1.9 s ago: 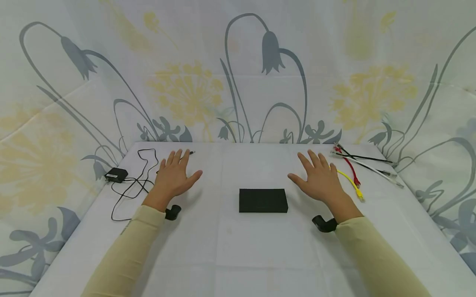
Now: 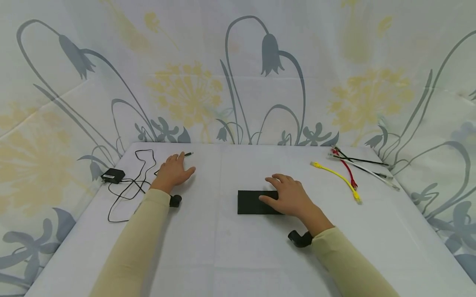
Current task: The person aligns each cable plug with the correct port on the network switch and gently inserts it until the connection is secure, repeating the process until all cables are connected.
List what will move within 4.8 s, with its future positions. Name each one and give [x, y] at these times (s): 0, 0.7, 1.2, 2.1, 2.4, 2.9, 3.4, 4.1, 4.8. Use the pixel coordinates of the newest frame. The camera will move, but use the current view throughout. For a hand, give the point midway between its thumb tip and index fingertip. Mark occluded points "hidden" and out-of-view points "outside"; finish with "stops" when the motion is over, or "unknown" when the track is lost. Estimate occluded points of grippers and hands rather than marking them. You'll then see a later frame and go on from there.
black power adapter with cord: [134, 181] [134, 181] [135, 181] [136, 181] [137, 180] [137, 181] [137, 181] [139, 182] [143, 182]
right hand: [265, 187] [260, 197] stops

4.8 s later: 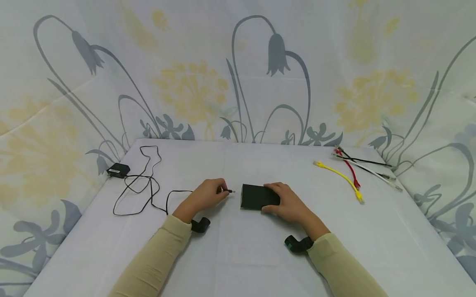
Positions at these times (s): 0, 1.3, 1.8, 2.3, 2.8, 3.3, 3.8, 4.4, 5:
left hand: [230, 193] [237, 196] [237, 196] [238, 198] stops

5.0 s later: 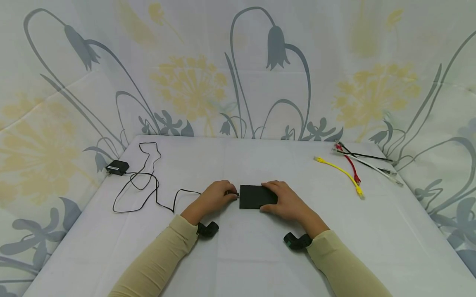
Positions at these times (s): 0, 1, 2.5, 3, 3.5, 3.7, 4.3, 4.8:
black network switch: hidden hidden [255, 196] [252, 199] [250, 201] [249, 200] [249, 201] [244, 198]
black power adapter with cord: [152, 175] [152, 175] [153, 175] [155, 174] [157, 169] [159, 166] [163, 164] [164, 164]
left hand: [240, 195] [239, 197] [246, 197] [242, 194] [237, 191] [236, 191] [246, 202] [251, 204]

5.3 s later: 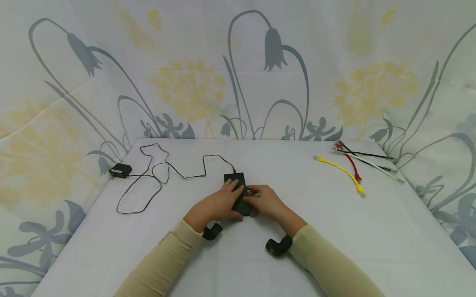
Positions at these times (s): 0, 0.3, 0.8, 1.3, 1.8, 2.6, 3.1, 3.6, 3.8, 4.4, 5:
black network switch: [240, 196] [235, 193] [234, 186] [233, 184] hidden hidden hidden hidden hidden [231, 183] [230, 184]
right hand: [246, 192] [242, 190] [238, 187] [240, 185] [249, 179] [277, 164] [291, 159] [304, 158] [309, 158] [319, 159] [323, 163]

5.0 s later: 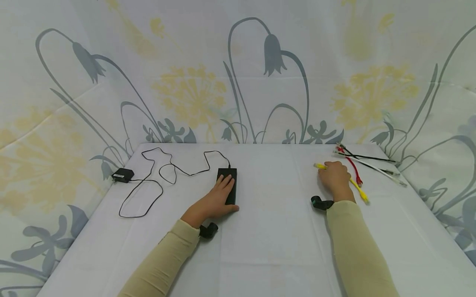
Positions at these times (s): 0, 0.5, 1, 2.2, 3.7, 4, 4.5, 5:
yellow ethernet cable: [351, 180] [351, 182] [345, 186] [330, 193] [261, 183] [257, 185] [251, 191] [247, 194]
right hand: [324, 166] [321, 170] [314, 168] [289, 172] [264, 185] [260, 187] [255, 192] [252, 195]

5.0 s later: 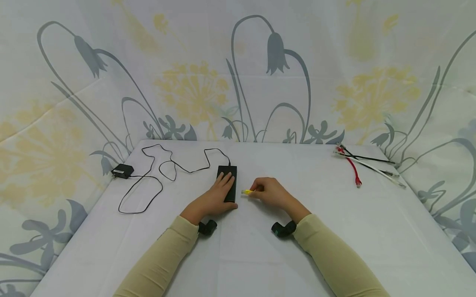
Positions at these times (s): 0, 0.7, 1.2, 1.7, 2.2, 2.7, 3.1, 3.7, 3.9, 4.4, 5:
yellow ethernet cable: [248, 192] [244, 195] [243, 196] [241, 198] stops
right hand: [252, 193] [249, 197] [247, 197] stops

